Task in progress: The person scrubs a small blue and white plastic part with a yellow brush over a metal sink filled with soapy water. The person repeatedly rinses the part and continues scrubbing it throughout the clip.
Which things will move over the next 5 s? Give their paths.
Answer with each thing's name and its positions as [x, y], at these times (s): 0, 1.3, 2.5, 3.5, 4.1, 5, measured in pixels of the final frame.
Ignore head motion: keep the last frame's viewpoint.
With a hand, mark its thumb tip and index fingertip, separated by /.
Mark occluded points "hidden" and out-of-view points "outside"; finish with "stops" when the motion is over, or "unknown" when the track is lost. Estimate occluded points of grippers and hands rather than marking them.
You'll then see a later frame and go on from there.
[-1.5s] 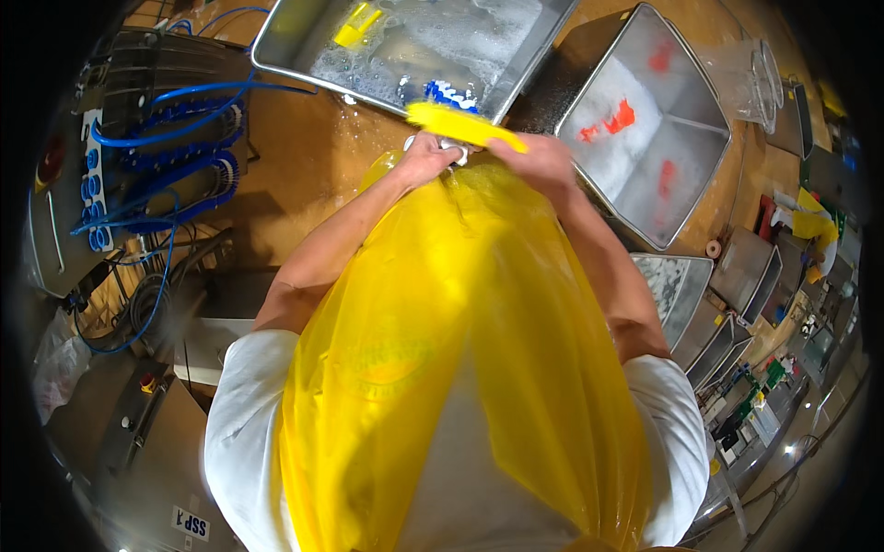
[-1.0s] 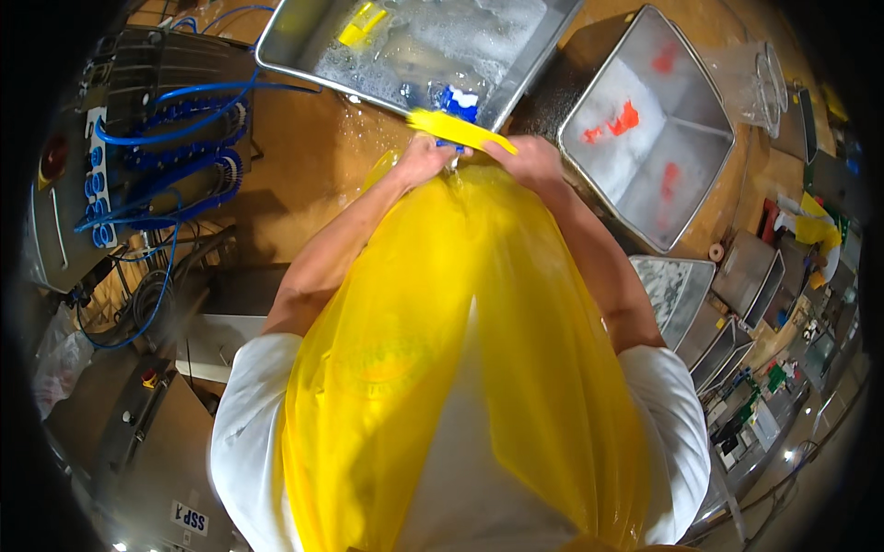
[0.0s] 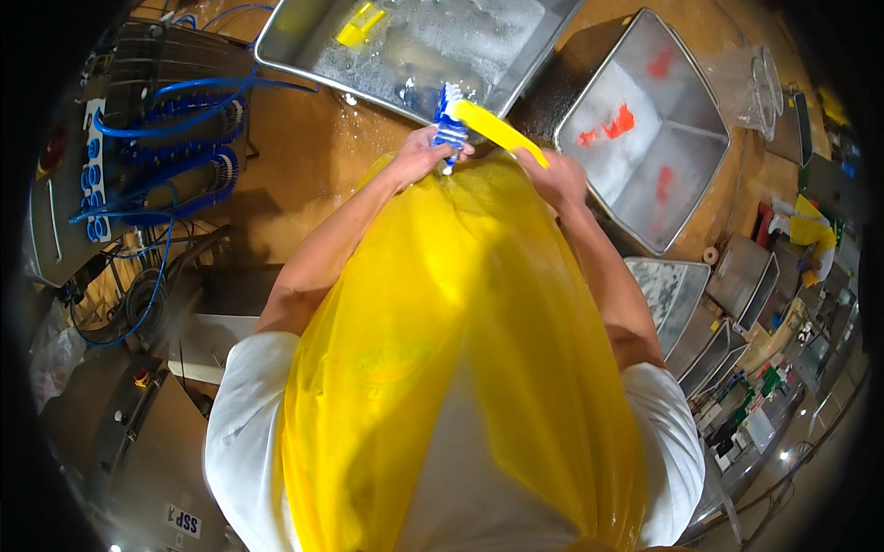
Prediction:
yellow scrub brush: [497, 131] [455, 129] [447, 153] [452, 122] [529, 153] [451, 121]
blue and white plastic chain part: [449, 123] [456, 110] [443, 109] [446, 102] [447, 116] [451, 104]
right hand: [515, 162]/[534, 174] [494, 148]/[514, 161] [493, 162]/[513, 170] [488, 139]/[507, 158] [536, 169]/[550, 182] [498, 146]/[512, 161]

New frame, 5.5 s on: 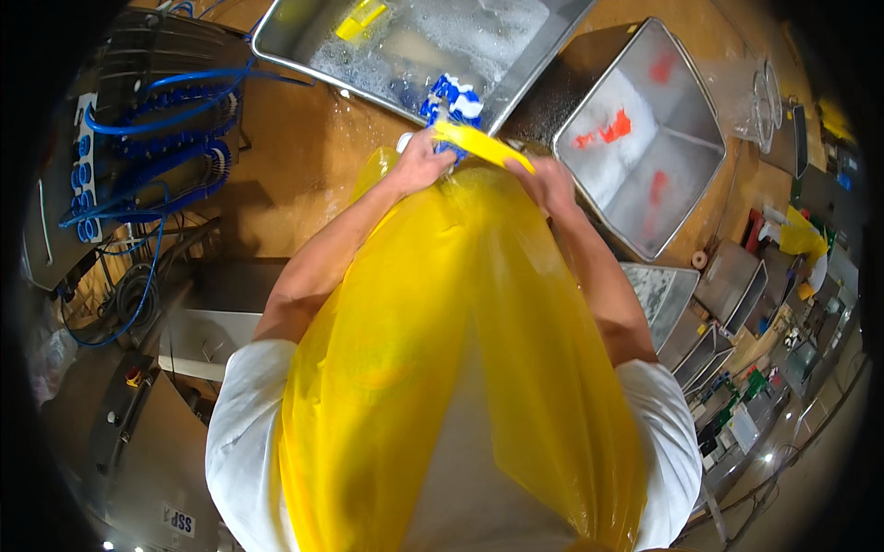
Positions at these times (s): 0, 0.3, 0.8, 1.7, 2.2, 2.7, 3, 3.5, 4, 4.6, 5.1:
yellow scrub brush: [482, 145] [447, 126] [490, 146] [510, 150] [520, 135] [448, 135] [482, 128] [438, 132] [494, 138] [455, 127] [450, 124]
blue and white plastic chain part: [453, 110] [455, 107] [459, 113] [448, 122] [447, 117] [445, 105] [426, 103] [438, 95] [453, 105] [447, 101] [455, 101]
right hand: [503, 164]/[525, 175] [496, 148]/[513, 162] [513, 166]/[532, 179] [523, 163]/[543, 181] [535, 156]/[548, 179] [497, 153]/[522, 165] [510, 154]/[526, 176] [486, 150]/[503, 155] [516, 162]/[536, 173] [492, 149]/[511, 161] [481, 155]/[502, 163]

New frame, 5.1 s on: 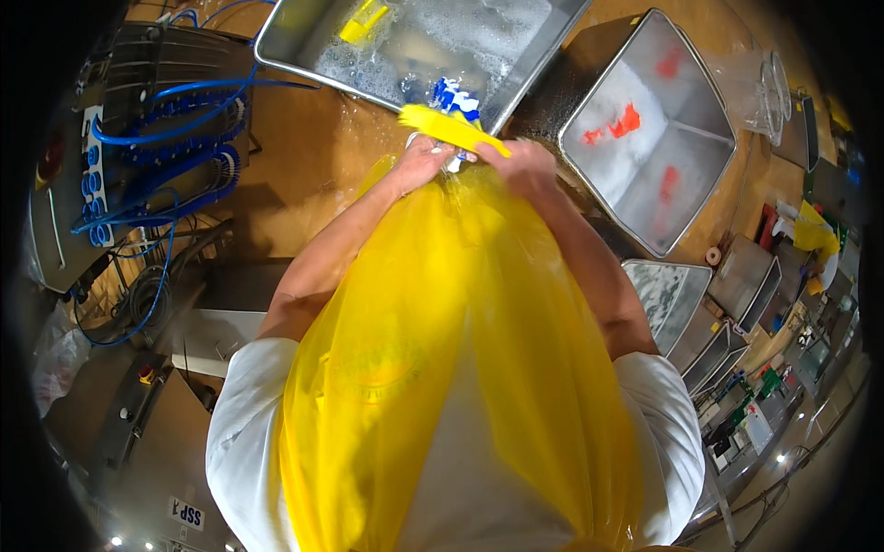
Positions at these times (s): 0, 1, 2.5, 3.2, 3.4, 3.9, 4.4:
yellow scrub brush: [453, 130] [493, 142] [523, 156] [454, 127] [527, 145] [499, 139] [451, 137]
blue and white plastic chain part: [457, 106] [452, 128] [443, 116] [463, 111] [454, 127] [447, 121] [465, 117]
right hand: [484, 160]/[506, 168] [519, 169]/[535, 182] [533, 172]/[552, 184] [498, 150]/[522, 171] [537, 166]/[558, 185] [529, 163]/[543, 182] [492, 171]/[516, 174]

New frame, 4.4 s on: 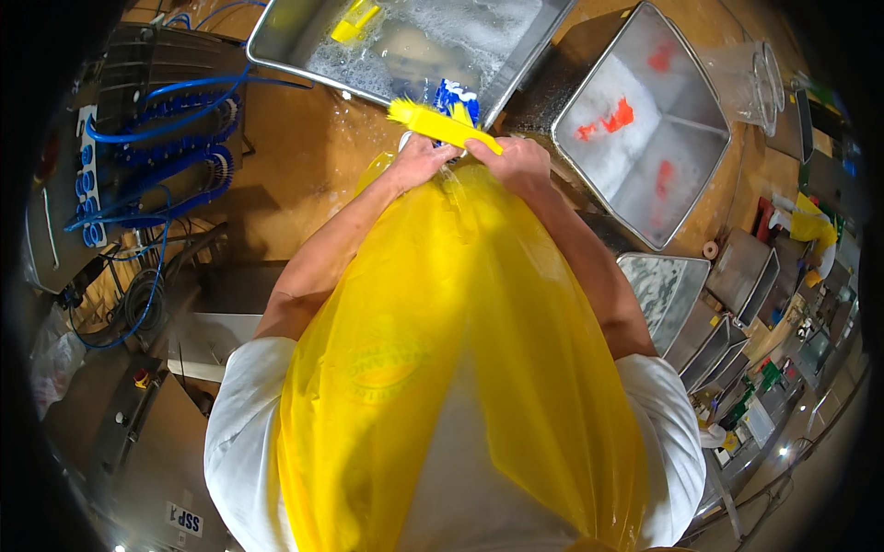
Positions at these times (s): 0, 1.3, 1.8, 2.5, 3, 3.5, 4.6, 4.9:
yellow scrub brush: [443, 127] [543, 133] [471, 137] [437, 127] [477, 134] [524, 137] [520, 151] [509, 143]
left hand: [458, 148]/[464, 134] [441, 128]/[453, 131] [459, 151]/[467, 141] [452, 141]/[459, 128] [452, 140]/[463, 131] [450, 142]/[456, 129] stops
right hand: [485, 160]/[510, 163] [554, 157]/[552, 190] [501, 160]/[521, 166] [483, 144]/[500, 154] [504, 152]/[521, 159] [535, 153]/[549, 171] [534, 162]/[555, 178] [522, 159]/[539, 177]

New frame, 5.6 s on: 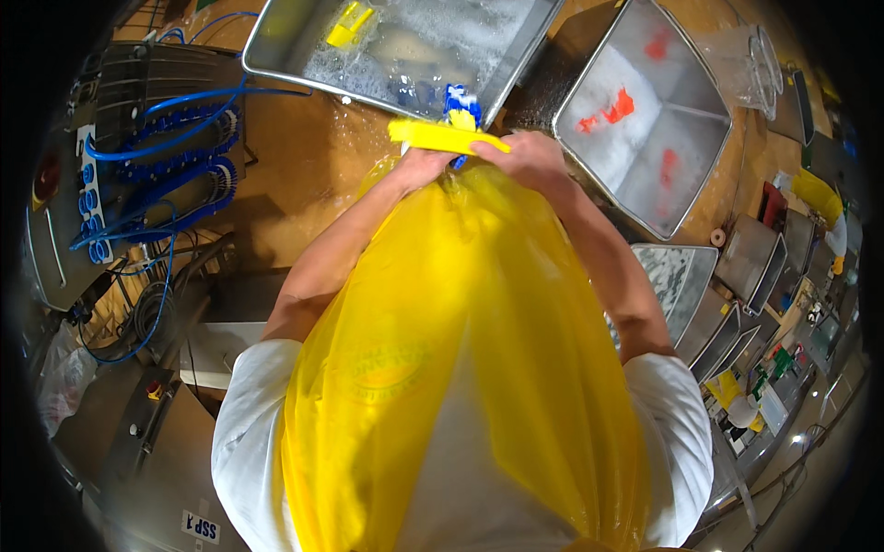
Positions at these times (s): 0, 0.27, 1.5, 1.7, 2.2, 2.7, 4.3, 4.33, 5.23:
yellow scrub brush: [446, 138] [511, 125] [454, 123] [515, 143] [514, 125] [471, 107] [446, 123] [462, 127] [489, 123]
blue and white plastic chain part: [463, 112] [446, 110] [446, 97] [443, 112] [436, 111] [440, 111] [444, 95] [443, 94] [441, 107]
left hand: [462, 154]/[471, 143] [458, 147]/[468, 137] [448, 142]/[459, 132] [449, 143]/[458, 129] [445, 147]/[454, 128] [449, 139]/[458, 131] [458, 142]/[463, 127] [458, 141]/[462, 127] [449, 140]/[459, 132]
right hand: [492, 147]/[516, 161] [534, 144]/[550, 168] [497, 145]/[517, 161] [530, 157]/[542, 175] [532, 149]/[545, 164] [511, 135]/[525, 151] [496, 139]/[517, 152] [502, 141]/[523, 155] [523, 144]/[539, 167]

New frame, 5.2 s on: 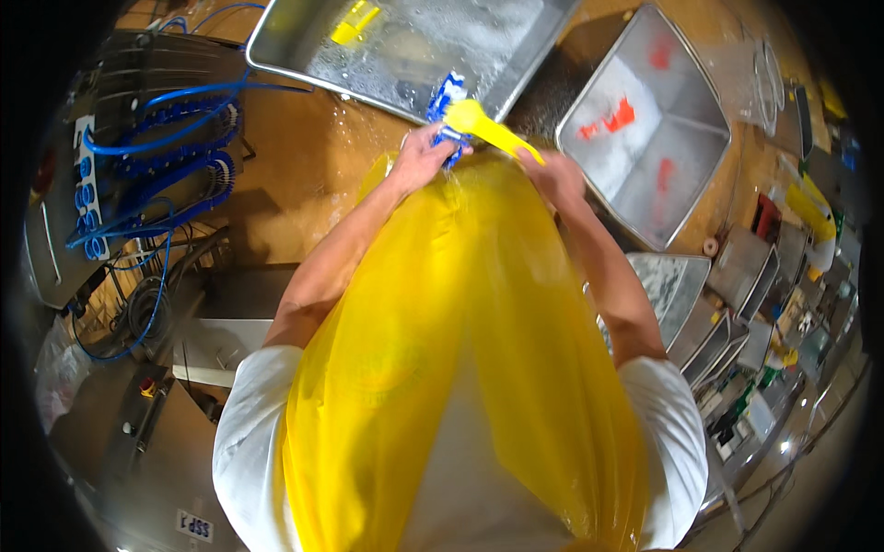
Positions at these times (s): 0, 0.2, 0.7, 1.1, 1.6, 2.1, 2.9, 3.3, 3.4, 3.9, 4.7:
yellow scrub brush: [493, 131] [516, 138] [460, 137] [501, 130] [462, 145] [513, 148] [517, 154] [524, 157] [515, 138] [448, 122] [440, 131]
right hand: [526, 155]/[541, 177] [538, 160]/[544, 181] [503, 163]/[522, 176] [524, 158]/[538, 178] [504, 163]/[521, 173] [527, 162]/[542, 177] [539, 172]/[555, 187] [533, 164]/[549, 177] [530, 156]/[543, 173] [501, 138]/[515, 157] [489, 141]/[499, 154]

